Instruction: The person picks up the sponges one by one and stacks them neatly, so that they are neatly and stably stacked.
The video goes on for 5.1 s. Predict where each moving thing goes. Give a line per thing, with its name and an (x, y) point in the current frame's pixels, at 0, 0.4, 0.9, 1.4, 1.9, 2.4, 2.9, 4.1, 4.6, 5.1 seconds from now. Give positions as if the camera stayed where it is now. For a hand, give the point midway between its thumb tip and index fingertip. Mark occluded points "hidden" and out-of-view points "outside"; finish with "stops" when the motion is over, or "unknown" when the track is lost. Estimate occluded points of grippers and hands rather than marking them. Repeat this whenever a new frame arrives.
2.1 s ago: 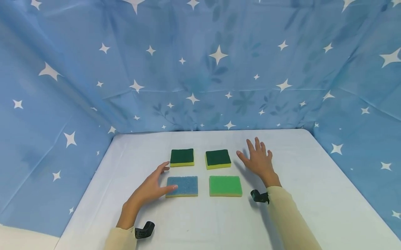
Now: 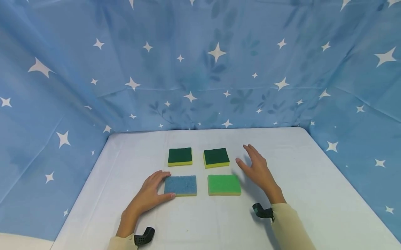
light green sponge: (224, 185) (224, 185) (224, 185) (224, 185) (224, 185) (224, 184) (223, 181) (204, 170) (193, 172) (185, 175)
right hand: (244, 153) (243, 158) (242, 162) (235, 172) (233, 179) (234, 184) (233, 181) (213, 170) (203, 171) (195, 174)

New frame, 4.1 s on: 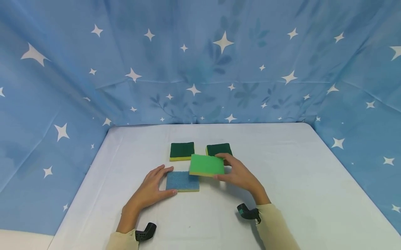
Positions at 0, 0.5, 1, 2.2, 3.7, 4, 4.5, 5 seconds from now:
light green sponge: (207, 166) (196, 168) (188, 171) (183, 177) stops
right hand: (217, 166) (206, 168) (198, 171) (193, 177) (194, 173) (201, 164) (210, 156) (222, 151)

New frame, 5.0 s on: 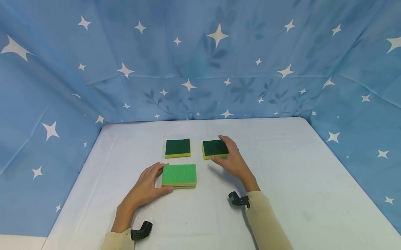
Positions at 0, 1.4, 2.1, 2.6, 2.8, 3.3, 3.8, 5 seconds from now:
dark green and yellow sponge: (215, 149) (216, 149) (217, 150) (214, 150) (212, 150) (209, 149) (199, 153) (189, 160)
right hand: (218, 147) (224, 146) (224, 149) (223, 149) (221, 149) (217, 148) (207, 153) (197, 160)

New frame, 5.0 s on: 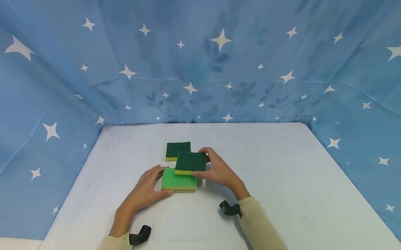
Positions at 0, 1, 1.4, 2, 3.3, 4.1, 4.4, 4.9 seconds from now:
dark green and yellow sponge: (190, 163) (187, 166) (185, 168) (182, 172) stops
right hand: (198, 163) (195, 165) (193, 167) (189, 170) (197, 157) (200, 141) (197, 140) (191, 146)

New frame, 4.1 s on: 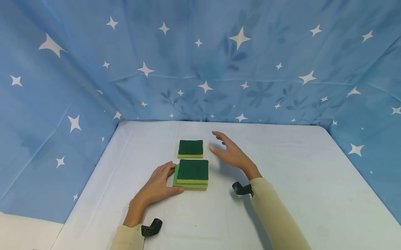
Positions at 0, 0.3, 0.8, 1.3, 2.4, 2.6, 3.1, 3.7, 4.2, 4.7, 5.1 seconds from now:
dark green and yellow sponge: (190, 149) (190, 149) (190, 149) (191, 149) (191, 149) (191, 149) (192, 150) (195, 149) (199, 147) stops
right hand: (213, 140) (210, 139) (203, 145) (202, 147) (201, 147) (202, 148) (204, 149) (207, 148) (210, 145) stops

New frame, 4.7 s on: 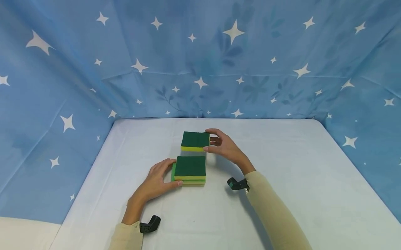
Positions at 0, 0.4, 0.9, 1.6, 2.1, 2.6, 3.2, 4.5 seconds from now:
dark green and yellow sponge: (195, 142) (195, 141) (196, 142) (194, 148) (193, 152) (193, 154) (192, 157) (191, 162)
right hand: (208, 140) (207, 140) (208, 141) (207, 146) (206, 151) (206, 154) (206, 156) (204, 162)

